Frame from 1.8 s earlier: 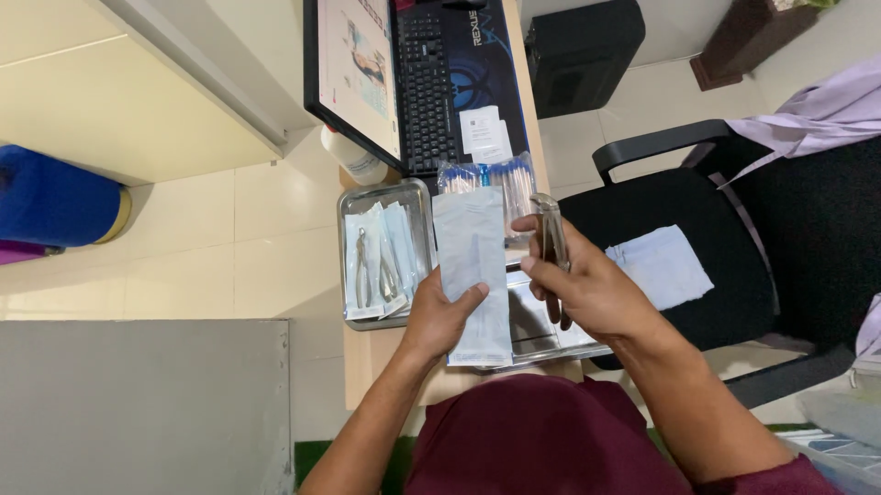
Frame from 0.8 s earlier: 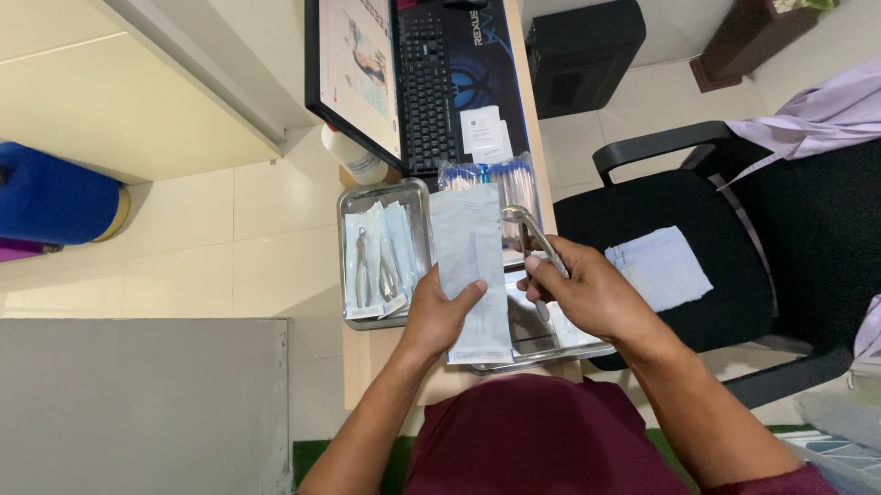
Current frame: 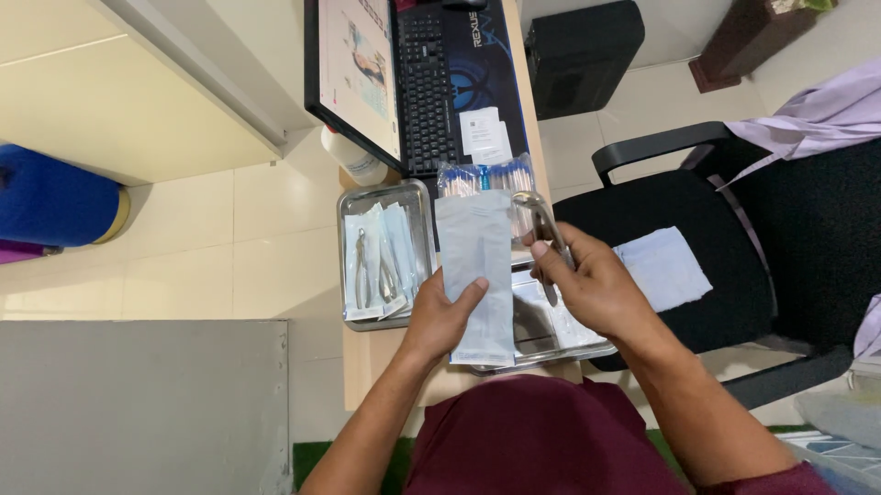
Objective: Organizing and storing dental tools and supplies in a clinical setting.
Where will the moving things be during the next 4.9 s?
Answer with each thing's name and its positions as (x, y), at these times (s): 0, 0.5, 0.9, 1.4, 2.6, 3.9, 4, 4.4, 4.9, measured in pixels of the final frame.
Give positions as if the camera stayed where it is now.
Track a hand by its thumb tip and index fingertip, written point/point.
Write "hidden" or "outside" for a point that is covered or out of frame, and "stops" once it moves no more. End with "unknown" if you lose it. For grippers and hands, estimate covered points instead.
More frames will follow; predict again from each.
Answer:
steel dental extraction forceps: (546, 241) (612, 146) (561, 156) (552, 175) (557, 212) (544, 226) (545, 226) (562, 185) (520, 224)
pale blue sterilization pouch: (476, 278) (499, 280) (511, 289) (502, 304) (502, 286) (503, 295) (500, 297) (514, 317) (518, 319)
left hand: (485, 286)/(480, 270) (491, 281)/(496, 279) (502, 295)/(505, 292) (499, 284)/(508, 273) (509, 271)/(496, 221) (510, 276)/(496, 229) (513, 277)/(498, 228) (518, 273)/(525, 255) (504, 244)/(529, 242)
right hand: (534, 246)/(520, 245) (639, 154)/(603, 131) (592, 168)/(550, 141) (586, 174)/(539, 164) (578, 235)/(539, 210) (568, 250)/(522, 222) (569, 252)/(520, 224) (592, 187)/(546, 169) (545, 175)/(518, 141)

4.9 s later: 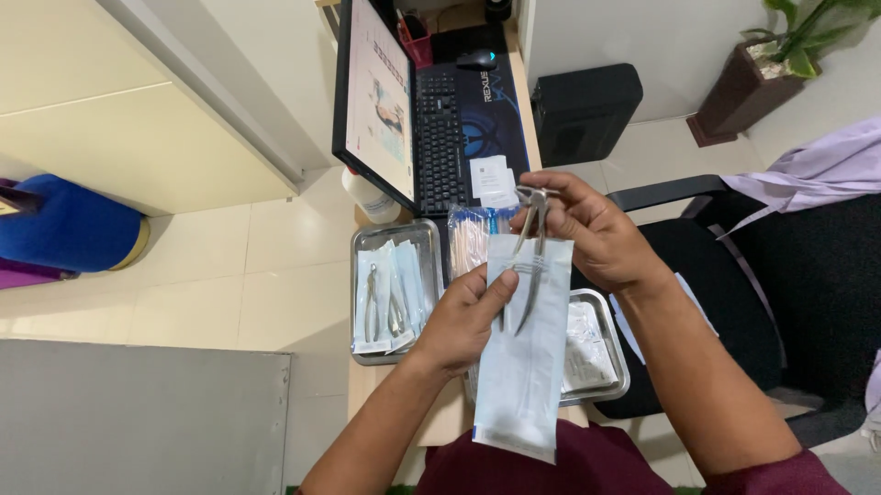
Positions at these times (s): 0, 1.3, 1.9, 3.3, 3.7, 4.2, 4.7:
steel dental extraction forceps: (527, 254) (467, 315) (417, 294) stops
pale blue sterilization pouch: (523, 344) (461, 301) (415, 284) stops
stack of small labeled zip bags: (584, 322) (584, 322) hidden (559, 326) (532, 304) (506, 300) (501, 315)
small zip bag with purple-striped label: hidden hidden hidden hidden (533, 302) (508, 298) (502, 313)
left hand: (512, 275)/(535, 273) (474, 309)/(478, 311) (420, 297)/(399, 284) (481, 320)/(473, 296) (516, 332)/(508, 317) (504, 288)/(518, 282) (479, 272)/(526, 297)
right hand: (550, 212)/(526, 181) (482, 334)/(492, 321) (532, 330)/(533, 333) (558, 334)/(561, 312) (526, 315)/(538, 291) (507, 309)/(508, 289) (495, 369)/(512, 307)

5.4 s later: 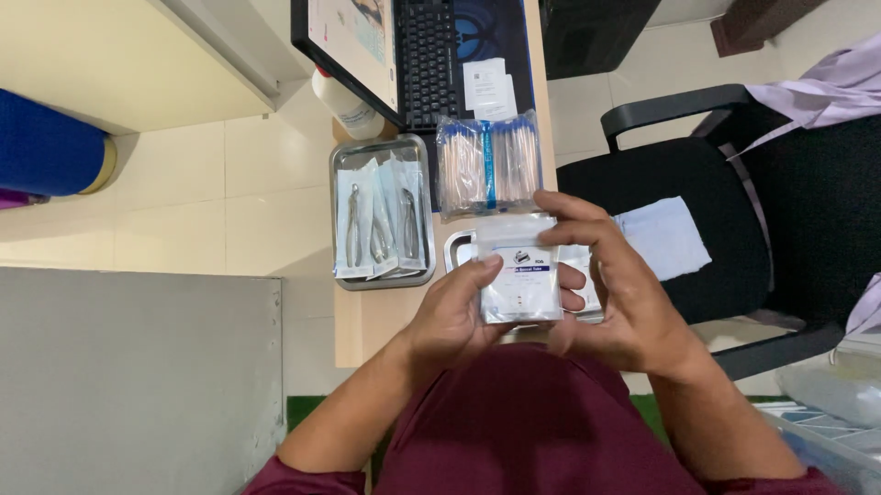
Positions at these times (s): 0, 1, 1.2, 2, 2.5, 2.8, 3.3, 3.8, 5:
stack of small labeled zip bags: (518, 272) (500, 269) (498, 266) (481, 263) (460, 254) (456, 253) (441, 234) (487, 248) (484, 252)
small zip bag with purple-striped label: (519, 269) (518, 258) (518, 255) (517, 248) (523, 241) (522, 241) (529, 236) hidden hidden
small zip bag with blue-and-white label: hidden hidden hidden hidden (465, 248) (462, 247) (446, 229) (497, 243) (503, 241)
left hand: (493, 254)/(553, 246) (482, 258)/(527, 240) (483, 258)/(528, 246) (463, 254)/(495, 243) (446, 247)/(473, 232) (441, 245)/(471, 231) (419, 232)/(457, 206) (467, 234)/(520, 224) (465, 240)/(501, 229)
right hand: (533, 335)/(545, 241) (556, 231)/(549, 239) (553, 238)/(548, 240) (551, 224)/(542, 237) (563, 213)/(555, 227) (562, 213)/(555, 228) (557, 222)/(555, 231) (546, 227)/(538, 232) (559, 209)/(542, 218)

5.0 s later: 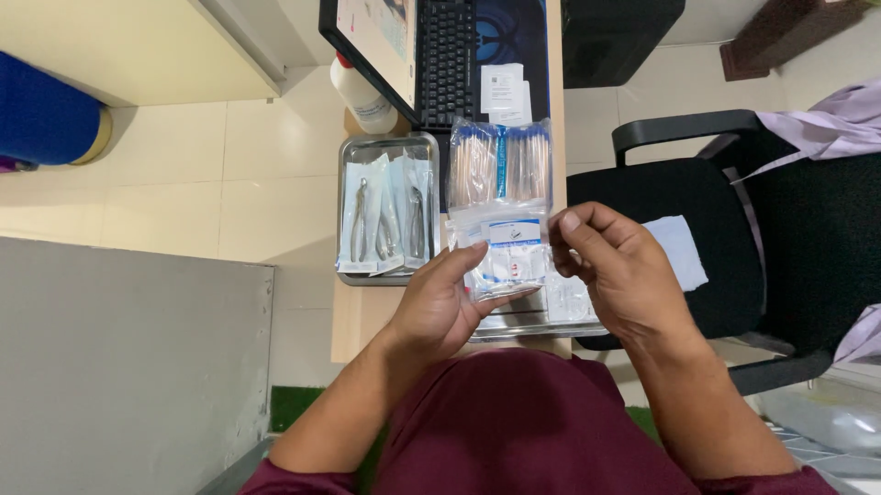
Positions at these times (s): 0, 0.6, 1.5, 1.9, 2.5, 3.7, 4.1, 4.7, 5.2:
stack of small labeled zip bags: (493, 256) (494, 255) (472, 248) (444, 230) (470, 242) (472, 249) (476, 248) (478, 250) (443, 231)
small zip bag with blue-and-white label: (513, 246) (514, 247) (536, 239) (538, 235) hidden hidden hidden hidden (499, 268)
small zip bag with blue-and-white label: hidden hidden (481, 243) (449, 226) (478, 237) (510, 231) (537, 217) (531, 210) (548, 215)
small zip bag with blue-and-white label: hidden hidden hidden hidden hidden hidden (483, 249) (484, 251) (448, 230)
left hand: (476, 242)/(511, 233) (479, 242)/(512, 233) (458, 239)/(495, 224) (416, 224)/(461, 199) (448, 235)/(489, 215) (482, 254)/(505, 227) (479, 251)/(498, 223) (478, 250)/(501, 222) (412, 219)/(460, 199)
right hand: (573, 218)/(555, 226) (547, 239)/(548, 251) (571, 231)/(566, 237) (570, 229)/(567, 234) (531, 231)/(533, 242) (542, 217)/(541, 221) (571, 205)/(571, 203) (563, 197)/(560, 204) (581, 202)/(580, 209)

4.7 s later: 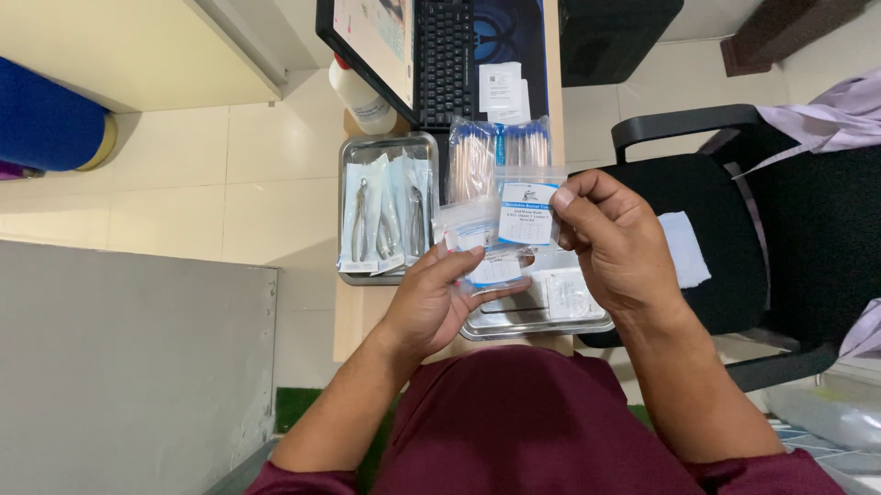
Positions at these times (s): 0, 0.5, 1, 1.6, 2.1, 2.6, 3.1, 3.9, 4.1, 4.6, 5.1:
stack of small labeled zip bags: (476, 247) (441, 230) (468, 241) (496, 260) (484, 260) (471, 249) (466, 245) (464, 245) stops
small zip bag with blue-and-white label: (529, 208) (546, 212) (528, 263) hidden hidden hidden hidden hidden hidden hidden hidden
small zip bag with blue-and-white label: (483, 249) (447, 228) (473, 243) (514, 258) (521, 245) (539, 225) stops
left hand: (477, 248)/(500, 220) (411, 218)/(458, 197) (438, 229)/(481, 209) (474, 239)/(508, 229) (493, 261)/(512, 231) (467, 252)/(491, 220) (458, 253)/(477, 217) (454, 251)/(481, 219) stops
right hand: (561, 194)/(558, 201) (580, 199)/(578, 206) (528, 260)/(539, 258) (544, 236)/(548, 241) (551, 230)/(546, 228) (578, 219)/(572, 203) (594, 210)/(581, 195) stops

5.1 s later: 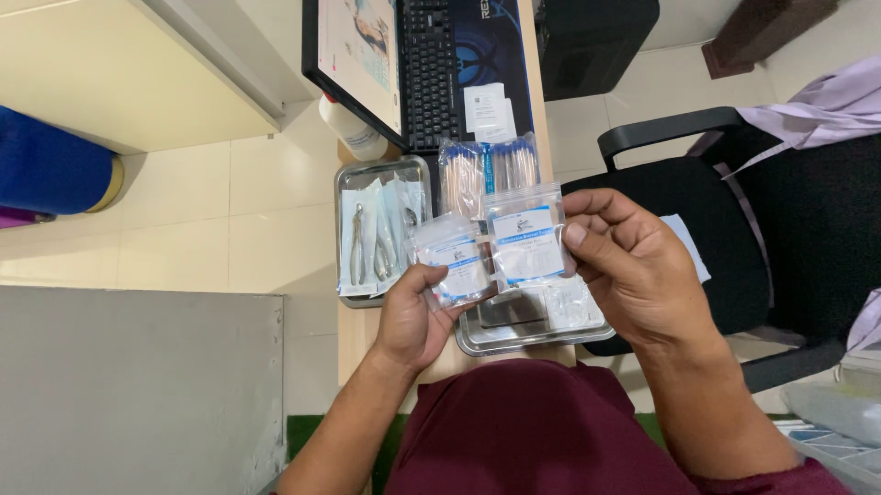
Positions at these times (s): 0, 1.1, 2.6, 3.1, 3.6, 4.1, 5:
stack of small labeled zip bags: (450, 263) (459, 255) (449, 259) (451, 259) (441, 254) (451, 257) (491, 264)
small zip bag with blue-and-white label: (456, 263) (493, 260) (522, 231) (523, 233) (527, 230) (517, 266) hidden
left hand: (440, 268)/(469, 235) (475, 268)/(483, 234) (409, 240)/(464, 225) (417, 245)/(463, 228) (405, 240)/(459, 226) (415, 237)/(475, 225) (468, 245)/(512, 238)
right hand: (574, 225)/(563, 208) (520, 253)/(520, 257) (564, 209)/(554, 224) (563, 209)/(553, 227) (565, 212)/(558, 224) (511, 257)/(517, 264) (530, 239)/(527, 251)

